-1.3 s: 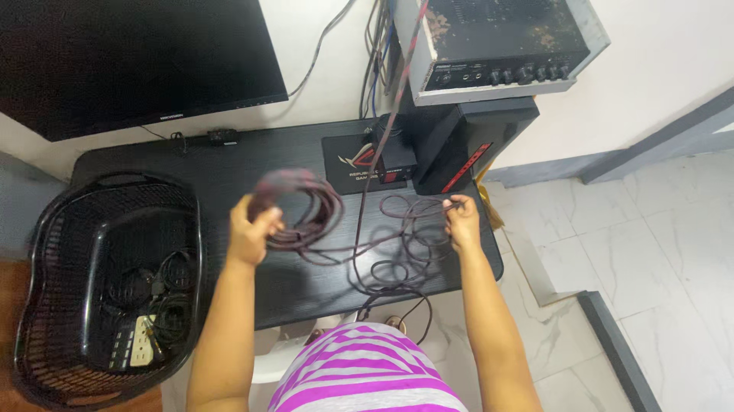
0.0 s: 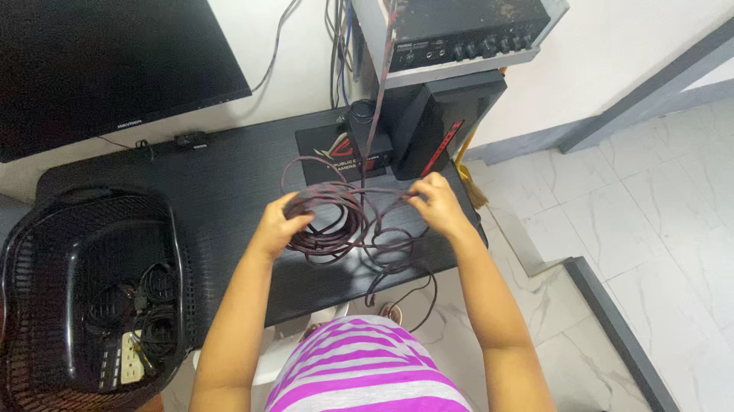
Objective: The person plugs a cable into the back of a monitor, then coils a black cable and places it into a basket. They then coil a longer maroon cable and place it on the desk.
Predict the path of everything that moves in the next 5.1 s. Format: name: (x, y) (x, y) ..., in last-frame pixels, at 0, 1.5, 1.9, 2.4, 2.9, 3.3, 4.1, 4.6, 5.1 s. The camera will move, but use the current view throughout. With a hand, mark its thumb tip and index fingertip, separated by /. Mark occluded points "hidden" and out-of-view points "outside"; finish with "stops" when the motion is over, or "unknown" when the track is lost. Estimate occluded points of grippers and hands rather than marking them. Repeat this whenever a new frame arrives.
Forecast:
long maroon cable: (327, 220) (286, 197) (257, 178) (259, 175) (312, 181) (342, 204) (347, 212) (320, 192) (289, 185)
left hand: (311, 219)/(312, 205) (256, 191)/(266, 182) (230, 184)/(236, 195) (227, 177)/(231, 187) (281, 181)/(283, 186) (317, 200)/(319, 196) (326, 220)/(332, 195) (299, 195)/(296, 193) (263, 189)/(264, 199)
right hand: (410, 200)/(413, 192) (359, 233)/(361, 218) (355, 240)/(349, 229) (375, 223)/(377, 220) (360, 245)/(358, 237) (403, 185)/(351, 202) (377, 197)/(378, 161) (354, 249)/(352, 242) (367, 264)/(372, 261)

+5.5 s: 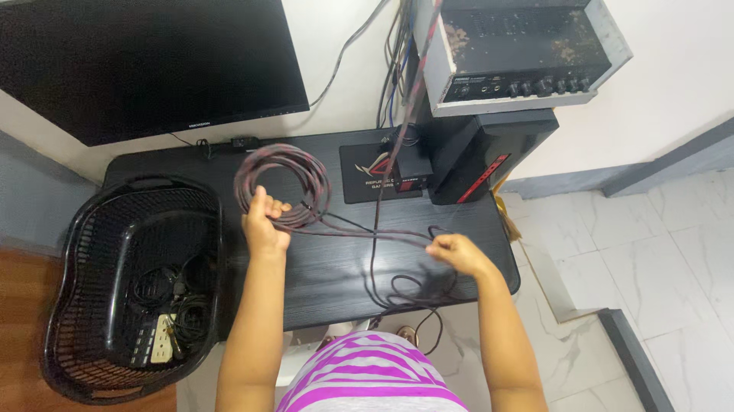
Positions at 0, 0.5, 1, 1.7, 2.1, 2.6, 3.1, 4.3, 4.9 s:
long maroon cable: (282, 188) (304, 196) (244, 184) (335, 221) (346, 229) (372, 230) (394, 217) (345, 224) (343, 256)
left hand: (258, 189)/(261, 206) (294, 204)/(287, 202) (214, 192)/(224, 206) (317, 208)/(315, 204) (335, 203)/(336, 198) (378, 205)/(370, 197) (342, 212)/(330, 202) (329, 210)/(328, 215) (353, 229)/(340, 234)
right hand: (427, 251)/(434, 257) (431, 181)/(431, 187) (422, 224)/(427, 218) (417, 209)/(421, 218) (408, 256)/(396, 233) (375, 269)/(365, 244) (369, 249)/(380, 242) (391, 260)/(390, 255) (357, 309)/(369, 288)

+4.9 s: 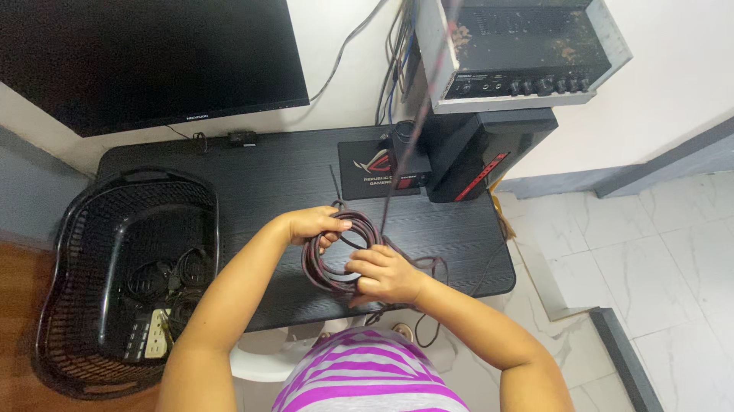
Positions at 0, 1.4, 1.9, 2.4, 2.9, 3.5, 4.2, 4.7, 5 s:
long maroon cable: (341, 251) (346, 207) (324, 202) (315, 199) (310, 189) (291, 207) (341, 202) (328, 221) (342, 224)
left hand: (350, 224)/(338, 229) (323, 206)/(323, 206) (293, 195)/(299, 192) (286, 195)/(287, 195) (289, 189)/(289, 193) (265, 200)/(265, 199) (315, 197)/(315, 199) (309, 217)/(308, 202) (335, 228)/(325, 212)
right hand: (354, 304)/(366, 283) (384, 242)/(389, 214) (431, 236)/(431, 240) (438, 243)/(437, 240) (390, 282)/(392, 283) (510, 201)/(505, 197) (380, 283)/(370, 259) (428, 208)/(431, 216) (396, 177)/(406, 182)

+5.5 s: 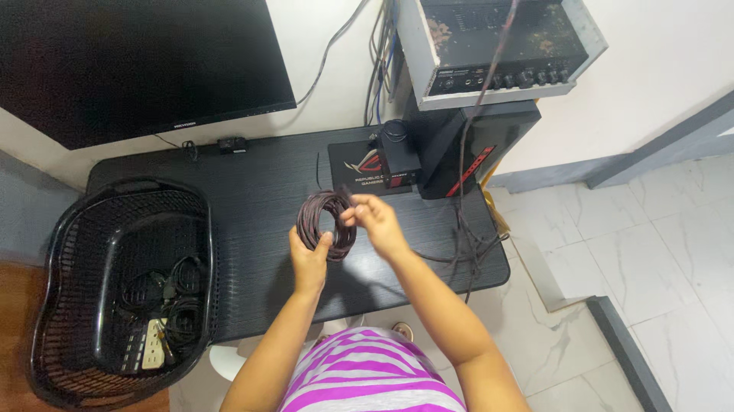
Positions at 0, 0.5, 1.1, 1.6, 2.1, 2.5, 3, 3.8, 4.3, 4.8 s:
long maroon cable: (327, 224) (338, 226) (334, 224) (302, 211) (303, 222) (327, 232) (333, 226) (338, 221) (312, 222) (323, 225)
left hand: (329, 233)/(312, 222) (343, 248)/(330, 225) (342, 247)/(340, 238) (277, 219)/(287, 215) (267, 231)/(283, 224) (315, 239)/(318, 233) (314, 236)/(318, 229) (341, 250)/(339, 240) (295, 229)/(298, 224) (316, 239)/(312, 230)
right hand: (357, 208)/(349, 199) (339, 228)/(337, 218) (331, 244)/(330, 236) (374, 273)/(384, 273) (433, 236)/(447, 240) (404, 180)/(406, 178) (330, 255)/(317, 242) (339, 240)/(347, 229) (409, 197)/(403, 196) (419, 191)/(415, 198)

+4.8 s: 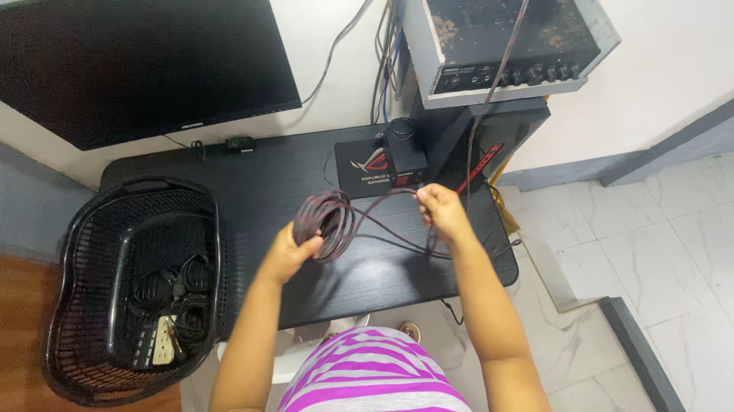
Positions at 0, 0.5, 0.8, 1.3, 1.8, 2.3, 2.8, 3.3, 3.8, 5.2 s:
long maroon cable: (326, 227) (330, 217) (326, 223) (331, 224) (351, 230) (344, 231) (321, 227) (330, 226) (330, 226) (312, 235)
left hand: (319, 240)/(314, 232) (322, 237)/(324, 232) (309, 244)/(319, 231) (324, 251)/(326, 237) (359, 268)/(356, 258) (358, 267)/(356, 255) (322, 245)/(324, 242) (333, 249)/(337, 242) (327, 248)/(333, 236) (281, 238)/(295, 236)
right hand: (421, 191)/(416, 198) (345, 244)/(339, 232) (356, 238)/(354, 228) (367, 225)/(362, 211) (360, 228)/(356, 228) (346, 244)/(344, 238) (372, 223)/(359, 217) (341, 241)/(335, 228) (335, 248)/(332, 238) (405, 214)/(422, 216)

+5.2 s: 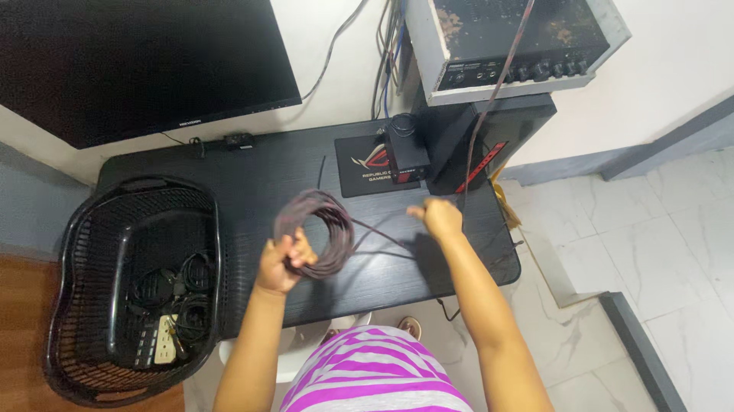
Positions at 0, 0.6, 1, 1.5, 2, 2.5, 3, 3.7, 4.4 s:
long maroon cable: (314, 233) (305, 226) (335, 234) (339, 230) (333, 232) (355, 260) (354, 267) (357, 271) (345, 249)
left hand: (282, 237)/(297, 235) (280, 235)/(290, 230) (321, 243)/(328, 240) (325, 247)/(331, 241) (318, 247)/(326, 236) (333, 270)/(349, 260) (333, 278)/(348, 274) (336, 278)/(351, 267) (326, 267)/(330, 265)
right hand: (407, 212)/(425, 214) (410, 203)/(399, 188) (360, 229)/(353, 208) (344, 257)/(331, 240) (342, 268)/(334, 252) (360, 237)/(354, 204) (351, 245)/(347, 227) (353, 243)/(341, 226) (369, 242)/(374, 222)

